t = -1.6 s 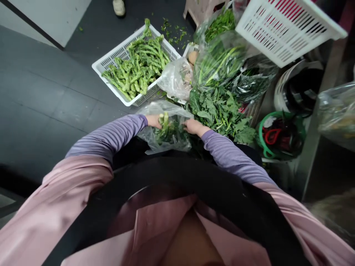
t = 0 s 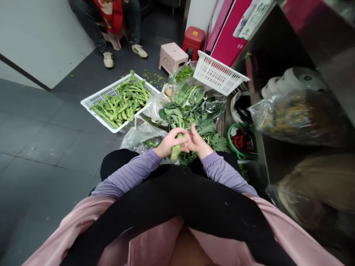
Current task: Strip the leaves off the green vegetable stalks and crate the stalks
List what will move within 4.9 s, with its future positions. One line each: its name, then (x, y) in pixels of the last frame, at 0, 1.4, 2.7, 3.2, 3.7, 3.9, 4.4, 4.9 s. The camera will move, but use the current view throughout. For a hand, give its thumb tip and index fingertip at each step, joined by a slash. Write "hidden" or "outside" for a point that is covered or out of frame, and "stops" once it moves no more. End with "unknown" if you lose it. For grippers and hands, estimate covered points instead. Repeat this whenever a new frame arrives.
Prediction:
thick green vegetable stalk: (178, 140) (183, 127) (186, 123) (162, 114) (176, 121) (182, 123) (173, 122) (182, 126)
bunch of dark green leaves: hidden (193, 120) (204, 120) (229, 139) (218, 143) stops
right hand: (185, 124)/(181, 131) (194, 119)/(182, 126) (191, 119)/(189, 124) (205, 135)/(201, 136) (186, 138)/(186, 145) (191, 116)/(190, 122) (181, 128)/(184, 128) (176, 144)/(181, 145)

